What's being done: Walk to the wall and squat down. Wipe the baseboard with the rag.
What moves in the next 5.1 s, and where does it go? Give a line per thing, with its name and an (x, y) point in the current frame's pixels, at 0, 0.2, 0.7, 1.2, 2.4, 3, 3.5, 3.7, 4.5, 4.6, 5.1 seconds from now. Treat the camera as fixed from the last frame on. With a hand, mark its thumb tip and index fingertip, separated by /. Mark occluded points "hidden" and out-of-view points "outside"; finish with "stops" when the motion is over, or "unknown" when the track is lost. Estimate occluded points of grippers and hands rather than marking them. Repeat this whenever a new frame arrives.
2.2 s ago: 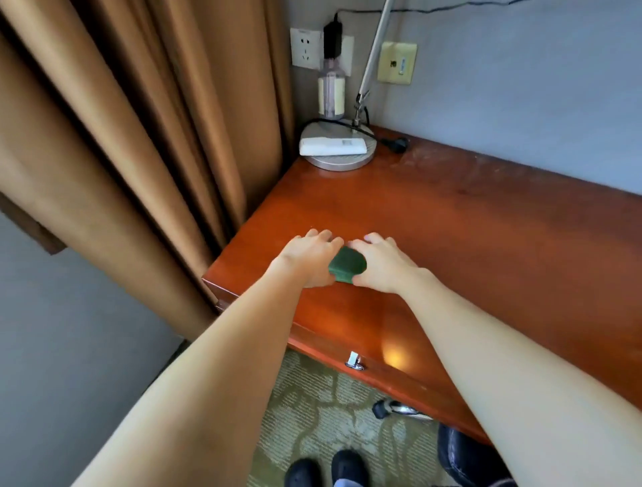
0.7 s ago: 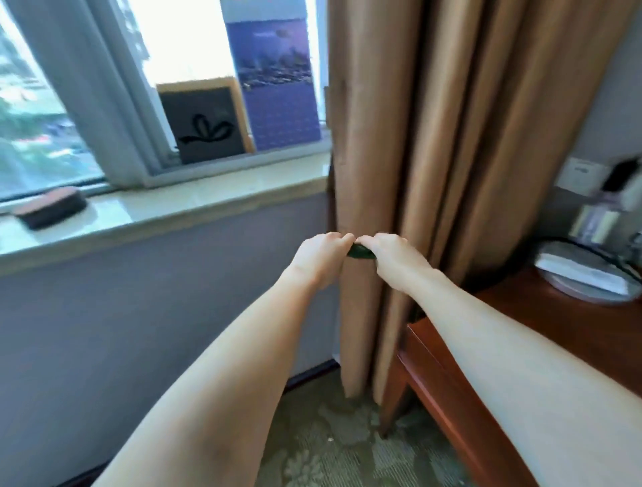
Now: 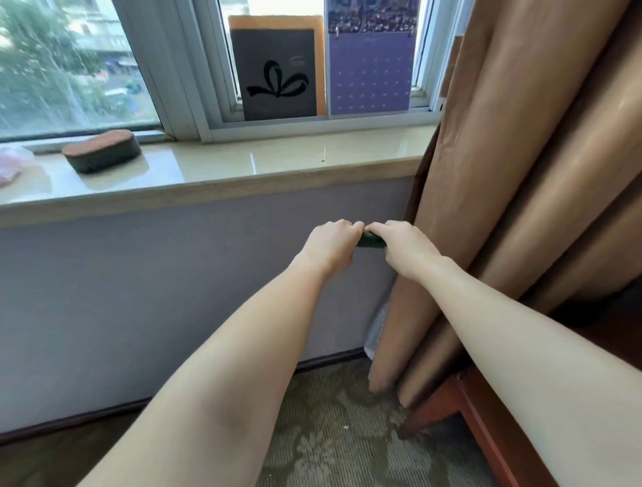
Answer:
dark green rag: (370, 240) (361, 244) (346, 292) (348, 348) (368, 352) (370, 351) (373, 351) (373, 351) (365, 353) (365, 352) (373, 351)
left hand: (345, 237)/(351, 231) (340, 243)/(345, 236) (329, 293)/(336, 283) (336, 350)/(339, 342) (359, 358)/(361, 354) (363, 357)/(364, 359) (369, 358)/(369, 361) (370, 360)/(370, 361) (362, 362)/(362, 365) (363, 362)/(363, 364) (371, 364)/(368, 367)
right hand: (392, 240)/(365, 225) (380, 245)/(362, 236) (359, 294)/(344, 283) (355, 350)/(346, 341) (375, 353)/(371, 347) (379, 356)/(376, 351) (380, 353)/(380, 347) (381, 355)/(379, 348) (373, 357)/(370, 351) (374, 354)/(372, 349) (379, 351)/(379, 349)

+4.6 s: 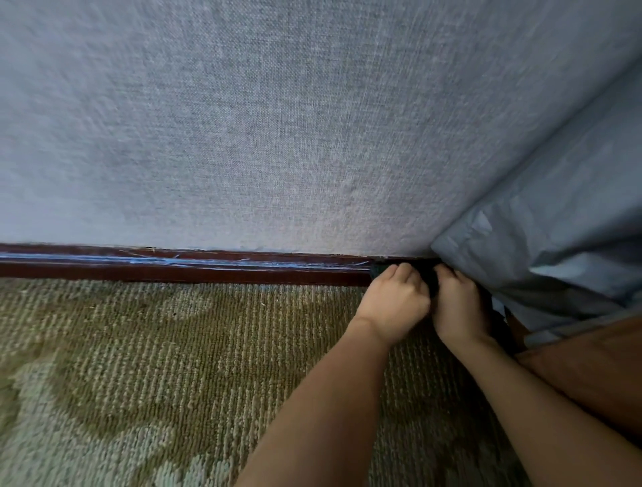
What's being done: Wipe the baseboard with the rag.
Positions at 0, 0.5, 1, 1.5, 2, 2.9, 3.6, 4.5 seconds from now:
dark green rag: (424, 273) (446, 276) (434, 276) (418, 275) (395, 283) (393, 270) (391, 277) (350, 282)
left hand: (417, 299)/(411, 305) (434, 310)/(423, 314) (426, 304)/(418, 311) (408, 309)/(403, 306) (375, 308)/(374, 306) (373, 289)/(370, 294) (370, 296)/(370, 299) (324, 302)/(330, 298)
right hand: (445, 284)/(439, 271) (461, 281)/(458, 275) (450, 285)/(443, 277) (438, 287)/(426, 272) (420, 319)/(411, 293) (421, 285)/(412, 265) (417, 287)/(408, 274) (381, 308)/(367, 286)

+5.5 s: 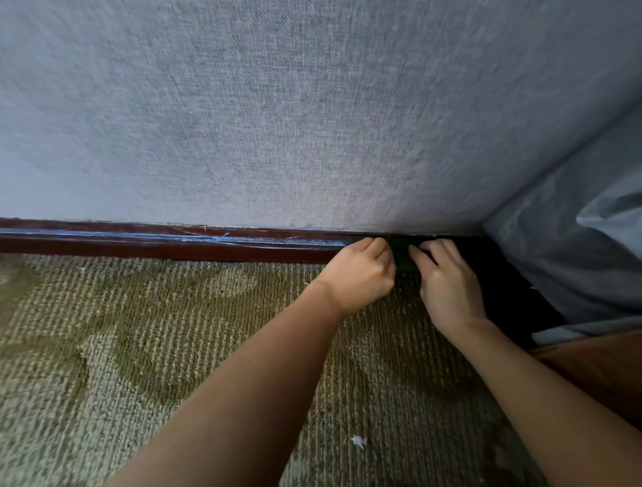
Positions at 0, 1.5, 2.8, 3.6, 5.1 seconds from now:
dark green rag: (401, 255) (404, 257) (397, 258) (398, 257) (376, 264)
left hand: (381, 271)/(380, 274) (381, 287)/(385, 281) (372, 282)/(383, 270) (383, 279)/(385, 266) (352, 293)/(357, 283)
right hand: (430, 266)/(419, 250) (430, 265)/(421, 254) (422, 262)/(416, 256) (423, 267)/(416, 253) (399, 283)/(394, 267)

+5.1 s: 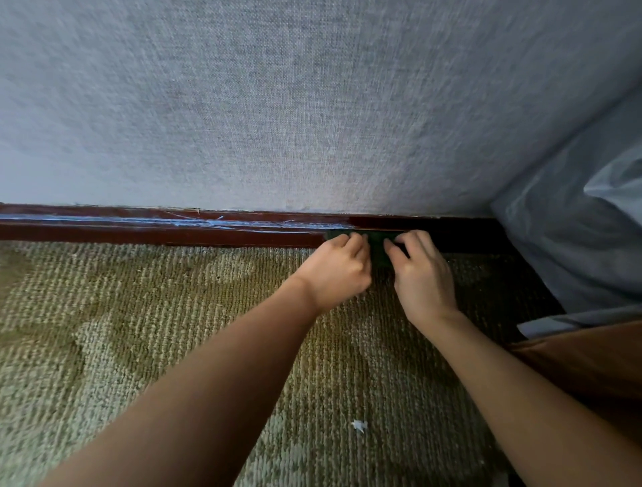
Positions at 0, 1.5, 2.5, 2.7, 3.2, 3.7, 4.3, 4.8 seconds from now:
dark green rag: (377, 248) (368, 226) (353, 236) (355, 235) (353, 237) (352, 228) stops
left hand: (352, 277)/(357, 268) (352, 245)/(348, 243) (334, 256)/(337, 254) (336, 251)/(331, 260) (326, 266)/(326, 265) (326, 250)/(328, 253) (330, 242)/(338, 228) (336, 241)/(337, 238)
right hand: (400, 267)/(396, 251) (379, 229)/(375, 217) (379, 246)/(370, 236) (380, 244)/(371, 236) (380, 257)/(373, 241) (382, 242)/(374, 227) (382, 238)/(371, 223) (376, 234)/(370, 226)

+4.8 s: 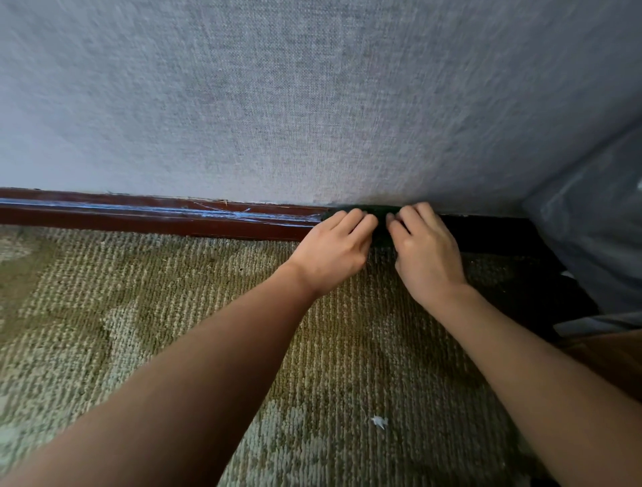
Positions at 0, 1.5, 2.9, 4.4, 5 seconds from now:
dark green rag: (381, 225) (380, 230) (352, 226) (355, 231) (358, 229)
left hand: (363, 236)/(362, 234) (364, 245)/(358, 245) (331, 236)/(326, 240) (333, 242)/(325, 252) (334, 259)/(328, 265)
right hand: (404, 231)/(396, 223) (401, 240)/(394, 232) (379, 245)/(373, 228) (380, 252)/(376, 229) (379, 259)/(376, 245)

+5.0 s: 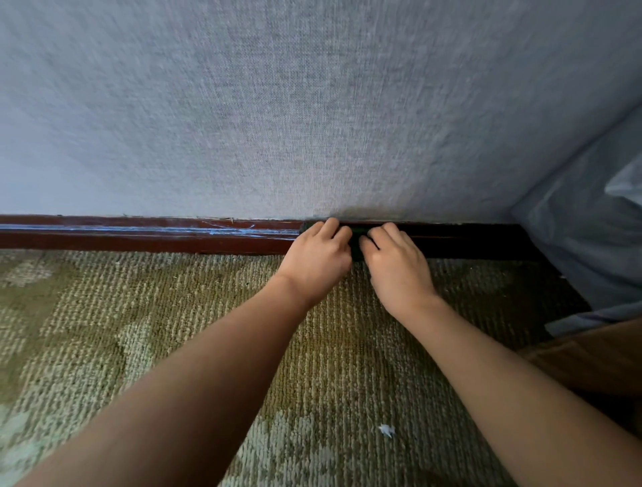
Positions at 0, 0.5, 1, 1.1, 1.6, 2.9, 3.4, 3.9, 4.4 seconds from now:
dark green rag: (356, 240) (353, 243) (355, 242) (352, 243) (360, 247) (369, 245) (380, 243) (346, 240) (335, 242)
left hand: (334, 269)/(329, 276) (333, 256)/(326, 261) (334, 251)/(330, 258) (329, 254)/(325, 261) (345, 252)/(338, 258) (348, 253)/(341, 262) (360, 252)/(354, 257) (325, 255)/(317, 265) (314, 254)/(309, 261)
right hand: (378, 269)/(374, 255) (378, 271)/(373, 248) (375, 251)/(370, 246) (370, 253)/(367, 246) (379, 257)/(380, 252) (391, 257)/(390, 246) (410, 259)/(403, 239) (374, 250)/(369, 242) (370, 267)/(361, 241)

